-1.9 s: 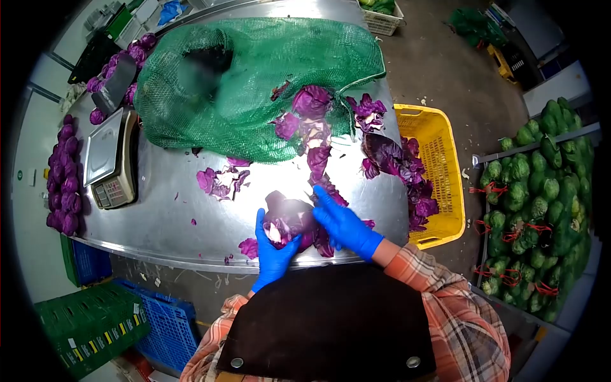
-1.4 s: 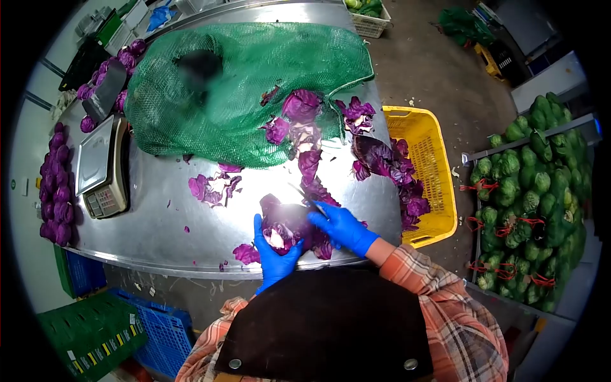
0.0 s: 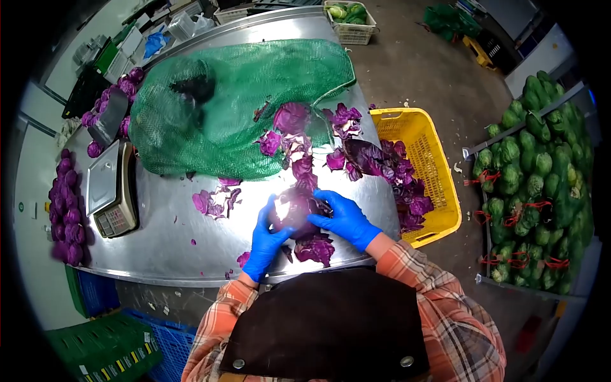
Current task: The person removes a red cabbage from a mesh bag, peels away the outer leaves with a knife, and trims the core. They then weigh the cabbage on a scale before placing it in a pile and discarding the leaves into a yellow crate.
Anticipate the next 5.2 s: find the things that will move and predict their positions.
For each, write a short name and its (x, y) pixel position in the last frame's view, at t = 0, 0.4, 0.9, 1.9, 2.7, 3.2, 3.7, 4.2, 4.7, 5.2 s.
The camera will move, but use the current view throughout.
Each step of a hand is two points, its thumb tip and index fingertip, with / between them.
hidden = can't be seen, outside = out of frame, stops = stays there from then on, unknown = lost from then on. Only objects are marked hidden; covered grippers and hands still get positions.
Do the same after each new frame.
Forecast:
red cabbage head: (295, 212) (293, 218) (285, 219) (313, 195) (319, 205) (319, 201) (326, 201) (288, 219) (294, 229) (297, 227)
knife with wooden handle: hidden (355, 181) hidden hidden (340, 182) (341, 178) (347, 189) (343, 196) (311, 200) (314, 186)
left hand: (293, 229)/(273, 197) (285, 237)/(268, 204) (280, 235)/(265, 205) (336, 211)/(305, 175) (331, 223)/(299, 181) (335, 220)/(301, 181) (342, 224)/(308, 178) (294, 231)/(270, 194) (307, 245)/(274, 210) (302, 244)/(277, 214)
right hand: (310, 219)/(316, 194) (341, 195)/(344, 188) (305, 216)/(307, 203) (328, 205)/(333, 174) (334, 194)/(335, 189) (339, 184)/(339, 175) (342, 204)/(343, 180) (341, 211)/(335, 192) (303, 215)/(305, 207) (321, 203)/(324, 208)

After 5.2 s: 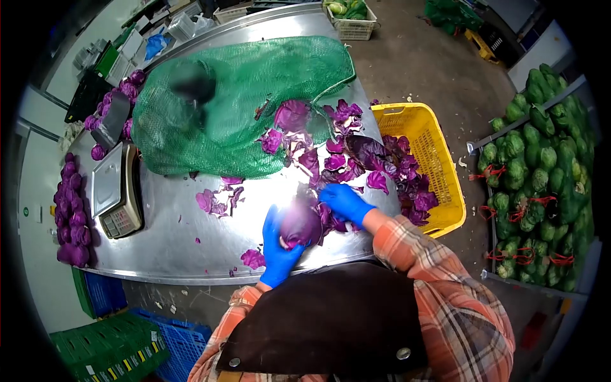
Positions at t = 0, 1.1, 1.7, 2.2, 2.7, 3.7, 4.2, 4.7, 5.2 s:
red cabbage head: (299, 224) (272, 216) (280, 223) (282, 236) (288, 211) (290, 218) (286, 233) (282, 221) (273, 231)
knife with wooden handle: (315, 183) (310, 171) hidden hidden hidden (329, 186) (346, 185) (341, 183) (336, 181)
left hand: (304, 241)/(279, 212) (252, 221)/(256, 209) (277, 238)/(262, 202) (278, 240)/(265, 221) (300, 231)/(258, 193) (299, 235)/(268, 203) (288, 247)/(270, 214) (260, 212)/(265, 204) (248, 226)/(263, 212)
right hand: (323, 200)/(326, 205) (309, 179)/(310, 178) (292, 212)/(292, 198) (286, 222)/(295, 214) (309, 207)/(308, 185) (319, 198)/(316, 204) (340, 192)/(340, 197) (292, 225)/(291, 199) (321, 196)/(320, 187)

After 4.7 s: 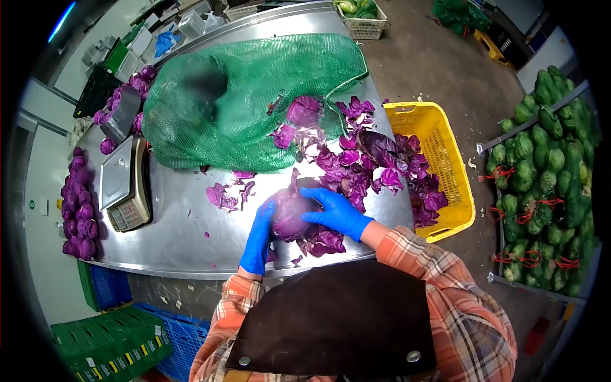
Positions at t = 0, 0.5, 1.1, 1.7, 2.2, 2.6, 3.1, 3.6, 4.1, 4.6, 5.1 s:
red cabbage head: (294, 215) (284, 225) (292, 233) (278, 240) (273, 237) (298, 204) (295, 194) (301, 201) (300, 201) (294, 214) (300, 222)
knife with wooden handle: (354, 178) (349, 175) hidden hidden (347, 169) hidden hidden hidden hidden (330, 185) (325, 187)
left hand: (272, 206)/(277, 198) (259, 219)/(274, 206) (258, 221)/(287, 211) (245, 235)/(271, 217) (245, 229)/(265, 214) (310, 224)/(272, 190) (317, 201)/(279, 178) (315, 216)/(273, 192) (319, 215)/(277, 196) (296, 224)/(276, 197) (314, 243)/(274, 205)
right hand: (304, 219)/(303, 193) (334, 190)/(333, 181) (311, 214)/(306, 199) (302, 235)/(297, 215) (329, 187)/(329, 176) (319, 204)/(317, 181) (314, 199)/(312, 173) (323, 196)/(331, 167) (313, 205)/(318, 176) (321, 193)/(323, 184) (306, 218)/(308, 189)

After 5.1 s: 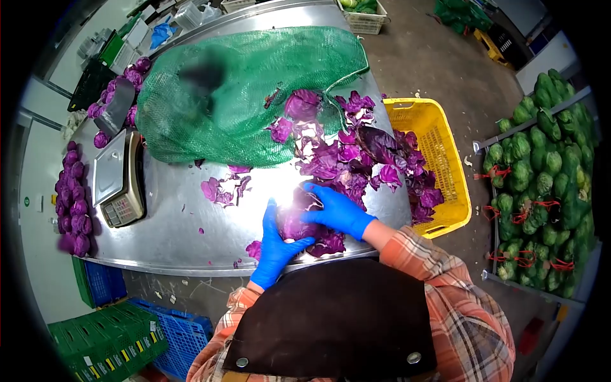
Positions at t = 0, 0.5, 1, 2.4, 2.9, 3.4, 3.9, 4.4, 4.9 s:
red cabbage head: (298, 219) (278, 227) (275, 235) (319, 187) (315, 199) (309, 208) (303, 201) stops
knife with wooden handle: (323, 183) (318, 185) hidden (338, 187) (334, 186) (328, 192) (341, 176) hidden hidden
left hand: (311, 241)/(271, 201) (280, 245)/(259, 209) (269, 235)/(255, 220) (333, 193)/(332, 174) (323, 222)/(296, 178) (330, 223)/(286, 193) (318, 213)/(277, 195) (318, 215)/(289, 181) (312, 210)/(286, 179)
right hand: (304, 215)/(306, 185) (310, 192)/(308, 183) (290, 229)/(284, 215) (347, 200)/(344, 193) (336, 193)/(339, 177) (321, 205)/(332, 178) (339, 186)/(330, 177) (304, 203)/(307, 178) (330, 191)/(327, 177)

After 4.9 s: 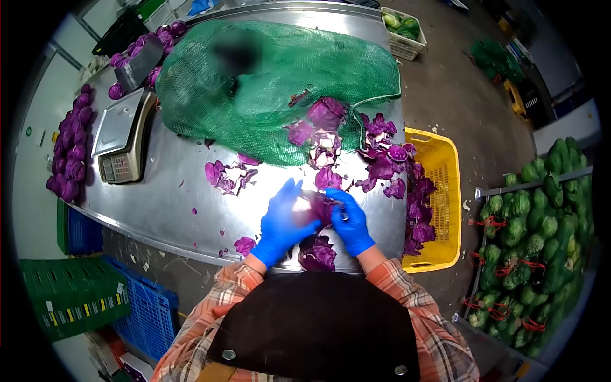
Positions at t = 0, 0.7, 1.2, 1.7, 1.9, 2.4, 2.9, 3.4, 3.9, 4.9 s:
red cabbage head: (308, 210) (295, 222) (292, 232) (294, 239) (302, 228) (289, 207) (254, 196) (261, 218) (293, 214) (317, 202)
knife with wooden handle: hidden (354, 203) (346, 209) (337, 215) (333, 217) (313, 209) hidden hidden hidden hidden
left hand: (313, 220)/(295, 184) (301, 240)/(281, 203) (299, 254)/(283, 218) (294, 261)/(288, 228) (295, 254)/(287, 222) (293, 212)/(268, 183) (246, 199)/(246, 190) (252, 207)/(259, 199) (303, 228)/(274, 191) (332, 227)/(300, 181)
right hand: (335, 207)/(335, 192) (344, 204)/(348, 197) (298, 239)/(306, 205) (304, 229)/(308, 212) (321, 208)/(319, 215) (313, 210)/(312, 215) (301, 206)/(309, 187) (278, 213)/(278, 193) (297, 223)/(303, 186) (327, 211)/(336, 189)

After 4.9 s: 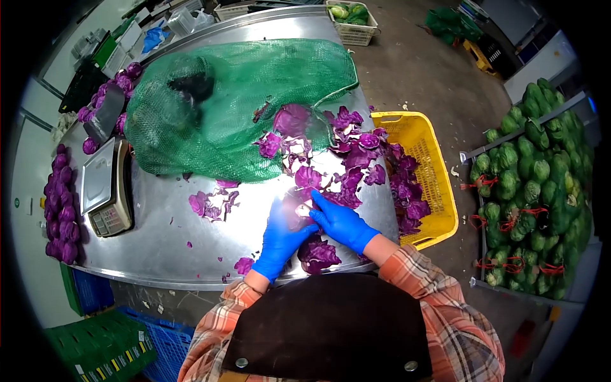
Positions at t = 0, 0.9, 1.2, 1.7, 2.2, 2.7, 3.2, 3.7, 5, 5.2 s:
red cabbage head: (300, 208) (307, 216) (314, 215) (297, 224) (293, 226) (299, 231) (299, 236) (292, 237) stops
knife with wooden handle: hidden (320, 207) (321, 199) (333, 209) (333, 203) (321, 240) (358, 217) (321, 199) hidden hidden
left hand: (320, 229)/(279, 193) (325, 233)/(296, 192) (328, 233)/(294, 194) (314, 241)/(274, 205) (309, 239)/(266, 207) (317, 248)/(276, 212) (317, 250)/(280, 220) (309, 253)/(270, 226) (304, 256)/(263, 216) (305, 253)/(267, 217)
right hand: (311, 215)/(315, 191) (316, 218)/(318, 194) (320, 201)/(318, 204) (312, 221)/(328, 189) (324, 215)/(323, 214) (333, 254)/(336, 253) (354, 232)/(357, 238) (305, 218)/(315, 194) (299, 228)/(302, 202) (305, 218)/(303, 211)

